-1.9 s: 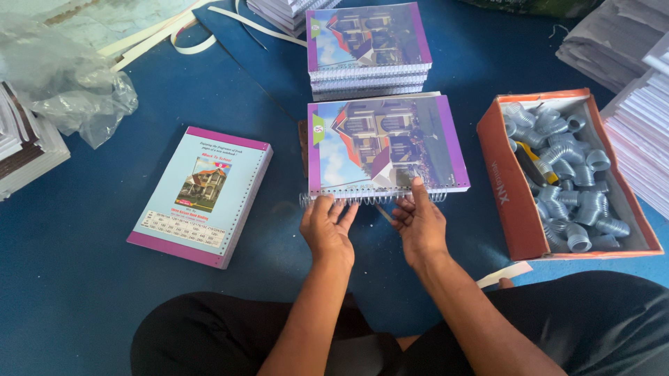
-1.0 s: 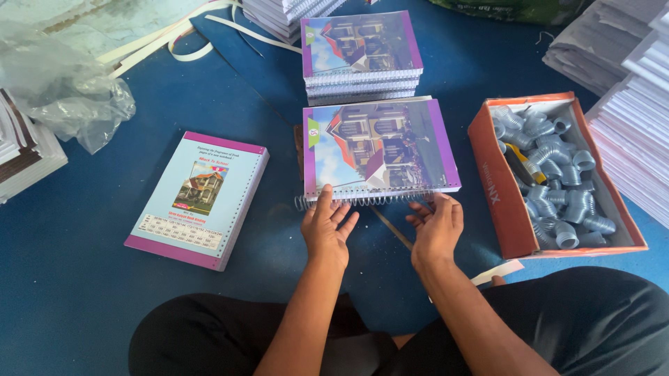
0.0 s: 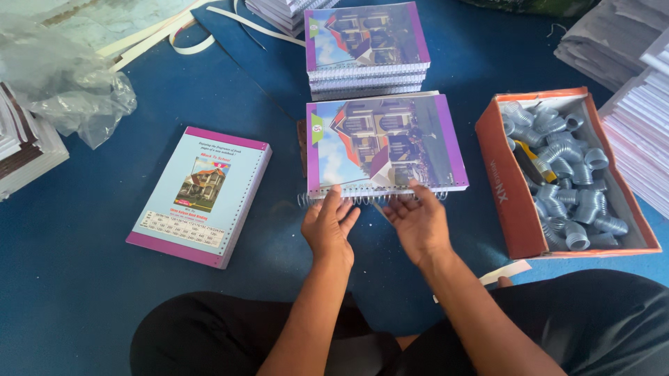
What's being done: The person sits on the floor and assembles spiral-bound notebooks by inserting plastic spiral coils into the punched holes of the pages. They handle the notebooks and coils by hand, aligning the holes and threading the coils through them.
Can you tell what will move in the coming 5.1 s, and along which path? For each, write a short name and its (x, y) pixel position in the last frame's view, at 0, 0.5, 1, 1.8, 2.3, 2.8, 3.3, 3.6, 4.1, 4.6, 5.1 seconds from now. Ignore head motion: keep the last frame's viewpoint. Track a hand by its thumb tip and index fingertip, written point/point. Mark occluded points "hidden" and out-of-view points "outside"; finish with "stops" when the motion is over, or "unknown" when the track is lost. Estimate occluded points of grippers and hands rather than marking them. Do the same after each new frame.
left hand: (336, 189)/(336, 192) (366, 200)/(353, 186) (335, 186)/(343, 192) (321, 184)/(319, 194) (338, 191)/(326, 187) (332, 190)/(333, 186) (338, 188)/(338, 194) (335, 188)/(338, 193) (334, 187)/(334, 186) (341, 186)/(341, 188) (365, 193)/(359, 195)
right hand: (416, 182)/(404, 182) (403, 181)/(397, 193) (395, 184)/(397, 192) (404, 184)/(397, 185) (409, 177)/(399, 190) (392, 185)/(392, 194) (389, 191)/(386, 188) (398, 183)/(387, 198) (413, 180)/(402, 199) (414, 181)/(411, 199) (442, 188)/(430, 189)

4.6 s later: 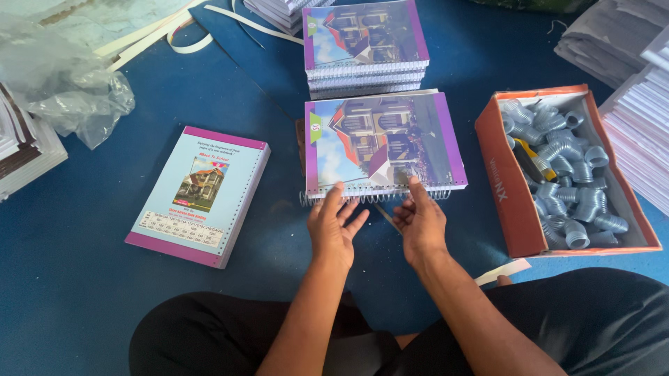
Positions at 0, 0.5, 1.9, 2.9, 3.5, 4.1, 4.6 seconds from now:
left hand: (340, 186)/(341, 187) (365, 192)/(359, 194) (319, 193)/(322, 189) (342, 186)/(346, 194) (320, 192)/(312, 200) (348, 196)/(341, 184) (330, 188)/(335, 187)
right hand: (414, 180)/(411, 198) (442, 187)/(430, 188) (444, 176)/(429, 189) (380, 194)/(382, 185) (401, 186)/(390, 186) (408, 177)/(401, 192) (393, 185)/(393, 192)

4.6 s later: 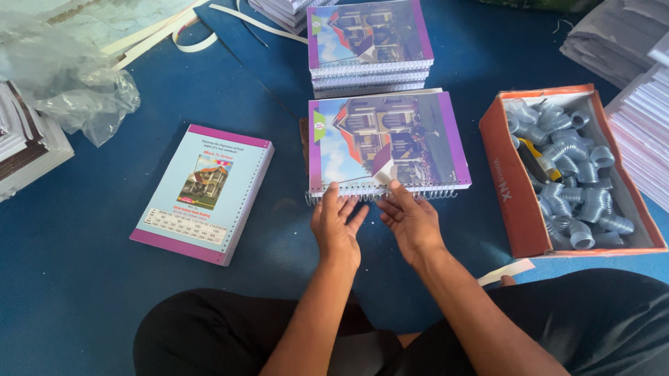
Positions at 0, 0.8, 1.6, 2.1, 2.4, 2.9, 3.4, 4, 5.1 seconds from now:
left hand: (333, 187)/(338, 186) (322, 188)/(327, 183) (362, 197)/(351, 181) (333, 189)/(341, 188) (329, 186)/(334, 199) (325, 186)/(330, 195) (322, 183)/(328, 194) (327, 186)/(331, 187) (357, 198)/(349, 186)
right hand: (396, 183)/(396, 191) (427, 176)/(417, 188) (402, 182)/(397, 192) (396, 185)/(398, 188) (411, 185)/(403, 186) (418, 177)/(408, 191) (455, 193)/(449, 194) (462, 176)/(452, 188) (443, 174)/(428, 190)

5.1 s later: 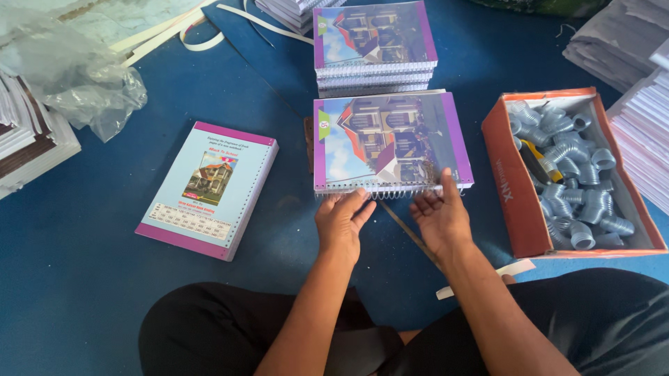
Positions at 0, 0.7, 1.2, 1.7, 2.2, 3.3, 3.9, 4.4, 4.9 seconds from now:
left hand: (362, 192)/(353, 181) (326, 186)/(333, 188) (344, 187)/(344, 181) (341, 182)/(347, 187) (351, 183)/(350, 191) (316, 186)/(328, 186) (316, 187)/(329, 186) (320, 190)/(326, 186) (326, 183)/(330, 190)
right hand: (447, 170)/(432, 186) (413, 177)/(402, 185) (401, 180)/(398, 190) (396, 184)/(394, 183) (425, 180)/(413, 178) (459, 182)/(451, 185) (468, 182)/(465, 185) (470, 177)/(458, 181) (438, 178)/(430, 176)

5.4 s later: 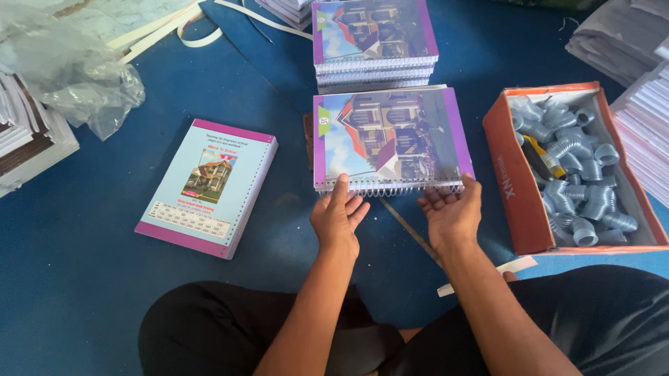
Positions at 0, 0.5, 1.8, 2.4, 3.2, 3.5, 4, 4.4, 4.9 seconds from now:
purple notebook with house cover: (391, 137) (392, 137) (403, 130) (400, 175) (394, 184) (398, 182) (388, 177) stops
clear plastic spiral coil: (393, 188) (394, 188) (404, 136) (403, 147) (398, 160) (401, 156) (391, 150) stops
left hand: (343, 177)/(345, 186) (351, 183)/(350, 180) (328, 154)/(310, 134) (327, 170)/(315, 155) (338, 192)/(319, 158) (334, 177)/(315, 142) (475, 160)/(486, 135) (476, 157)/(478, 140) (472, 154)/(479, 146)
right hand: (468, 175)/(447, 173) (436, 174)/(435, 179) (486, 142)/(506, 123) (488, 156)/(496, 137) (465, 175)/(462, 158) (468, 175)/(468, 155) (463, 174)/(454, 163) (487, 166)/(488, 152) (488, 159)/(477, 155)

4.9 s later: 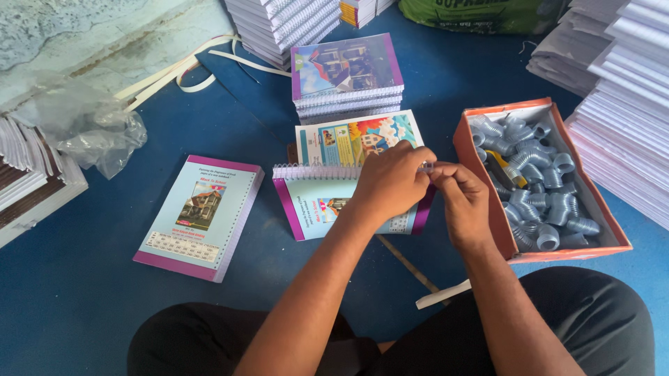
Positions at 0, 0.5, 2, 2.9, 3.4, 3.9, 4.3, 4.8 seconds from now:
purple notebook with house cover: (353, 198) (353, 198) (353, 201) (352, 202) (358, 199) (371, 211) (355, 228) (345, 204)
clear plastic spiral coil: (354, 171) (354, 171) (354, 174) (353, 177) (360, 175) (377, 191) (350, 217) (344, 193)
left hand: (423, 172)/(429, 164) (425, 169)/(426, 165) (427, 179)/(432, 169) (431, 183)/(424, 170) (387, 186)/(382, 162) (368, 200)/(375, 175) (372, 202)/(399, 146) (330, 155)/(331, 154)
right hand: (441, 175)/(431, 173) (439, 173)/(429, 171) (447, 168)/(436, 168) (438, 171)/(433, 171) (431, 192)/(427, 170) (433, 185)/(428, 173) (428, 182)/(430, 159) (370, 208)/(348, 220)

